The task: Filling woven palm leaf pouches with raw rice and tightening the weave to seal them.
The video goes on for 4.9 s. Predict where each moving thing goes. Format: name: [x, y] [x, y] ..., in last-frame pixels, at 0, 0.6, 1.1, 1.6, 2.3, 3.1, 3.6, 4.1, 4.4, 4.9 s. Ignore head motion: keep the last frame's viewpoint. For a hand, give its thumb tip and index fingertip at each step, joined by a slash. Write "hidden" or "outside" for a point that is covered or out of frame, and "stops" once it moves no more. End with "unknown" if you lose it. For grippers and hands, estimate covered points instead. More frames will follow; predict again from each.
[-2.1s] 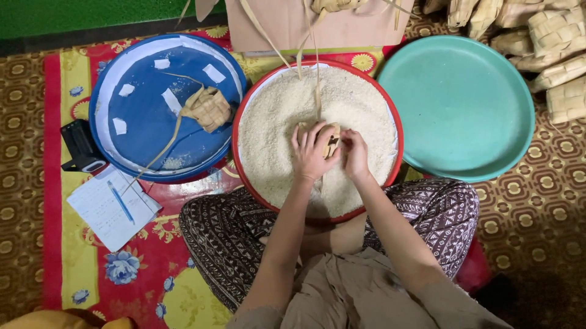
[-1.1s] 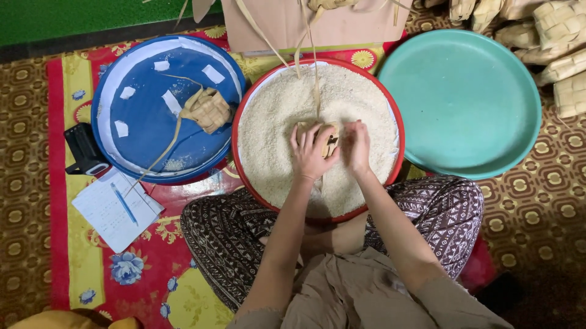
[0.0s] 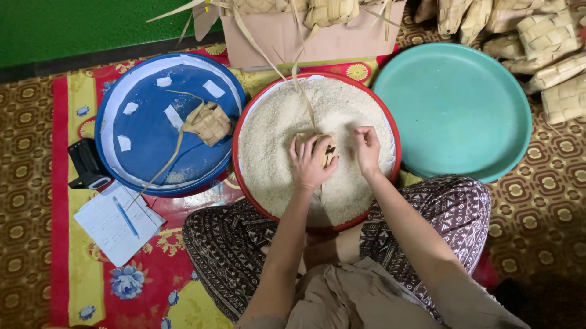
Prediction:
left hand: [336, 155]/[330, 137] [335, 153]/[329, 134] [339, 151]/[326, 136] [337, 153]/[330, 131] [342, 155]/[335, 136] [336, 157]/[328, 140] [337, 160]/[331, 141] [335, 158]/[327, 141] [329, 159]/[321, 144] [331, 159]/[325, 140]
right hand: [357, 132]/[357, 130] [355, 115]/[349, 119] [334, 126]/[329, 125] [334, 143]/[333, 131] [348, 127]/[349, 124] [345, 123]/[336, 131] [349, 123]/[340, 128] [335, 133]/[326, 138] [324, 134]/[315, 140] [337, 135]/[338, 134]

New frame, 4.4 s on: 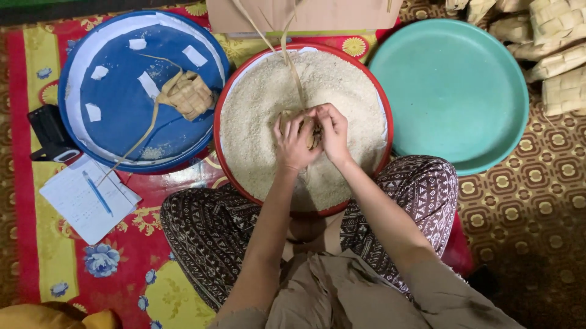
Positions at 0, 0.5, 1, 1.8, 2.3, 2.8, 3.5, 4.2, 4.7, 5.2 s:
right hand: [319, 109]/[309, 115] [333, 110]/[333, 108] [350, 95]/[341, 97] [339, 113]/[336, 111] [346, 96]/[340, 95] [358, 102]/[355, 99] [360, 105]/[353, 105] [360, 111]/[358, 111] [366, 103]/[359, 103] [336, 109]/[328, 107]

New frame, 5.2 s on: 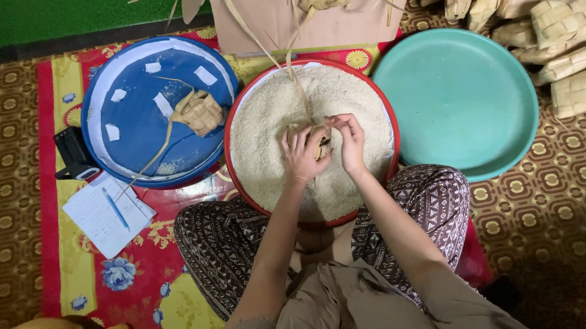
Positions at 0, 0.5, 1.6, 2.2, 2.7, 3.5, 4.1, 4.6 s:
right hand: [340, 120]/[332, 118] [338, 124]/[338, 125] [341, 127]/[339, 126] [347, 114]/[339, 116] [360, 119]/[360, 117] [333, 123]/[327, 127] [343, 122]/[344, 122] [357, 113]/[344, 114]

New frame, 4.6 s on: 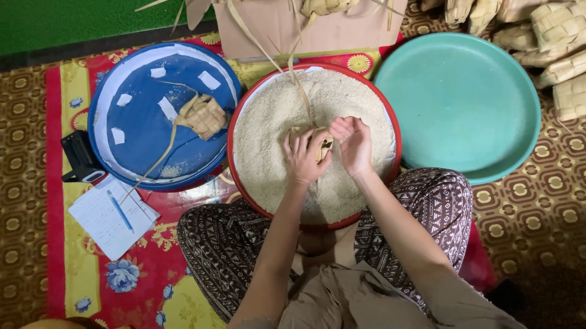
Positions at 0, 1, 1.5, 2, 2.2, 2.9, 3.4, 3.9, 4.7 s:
right hand: [359, 115]/[346, 116] [363, 129]/[357, 130] [326, 127]/[318, 130] [359, 123]/[356, 124] [354, 126]/[349, 125] [330, 125]/[322, 128] [351, 125]/[340, 122] [351, 115]/[342, 116] [348, 128]/[347, 126]

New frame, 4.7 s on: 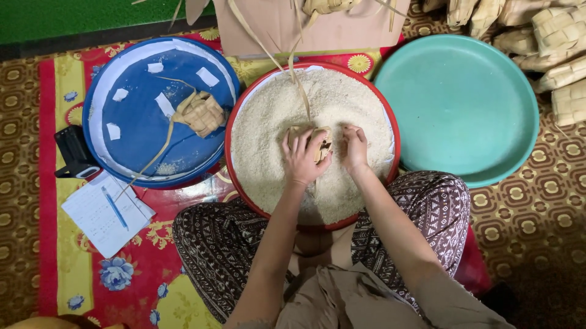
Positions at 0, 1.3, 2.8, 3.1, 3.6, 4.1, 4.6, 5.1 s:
right hand: [346, 129]/[346, 127] [347, 129]/[349, 130] [354, 120]/[350, 122] [363, 126]/[356, 130] [318, 131]/[316, 142] [350, 126]/[345, 135] [361, 118]/[354, 121] [347, 120]/[341, 121]

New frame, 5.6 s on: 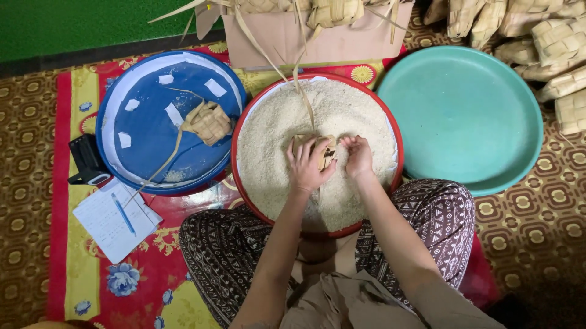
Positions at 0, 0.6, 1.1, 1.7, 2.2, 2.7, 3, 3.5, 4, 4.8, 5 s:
woven palm leaf pouch: [315, 154] [313, 152] [315, 153] [314, 153] [315, 153] [315, 152] [313, 152] [318, 152] [318, 152] [327, 150] [327, 150]
left hand: [334, 159]/[328, 139] [336, 157]/[329, 138] [334, 157]/[329, 139] [333, 158]/[327, 138] [333, 157]/[328, 137] [334, 157]/[328, 138] [332, 155]/[328, 139] [336, 157]/[332, 137] [334, 156]/[330, 134] [271, 99]/[283, 85] [278, 105]/[294, 90]
right hand: [359, 134]/[354, 138] [338, 130]/[331, 134] [354, 136]/[349, 138] [346, 131]/[336, 134] [344, 141]/[342, 143] [366, 126]/[358, 129] [333, 139]/[327, 142] [348, 140]/[346, 141] [355, 121]/[346, 121] [325, 156]/[326, 125] [306, 174]/[294, 141]

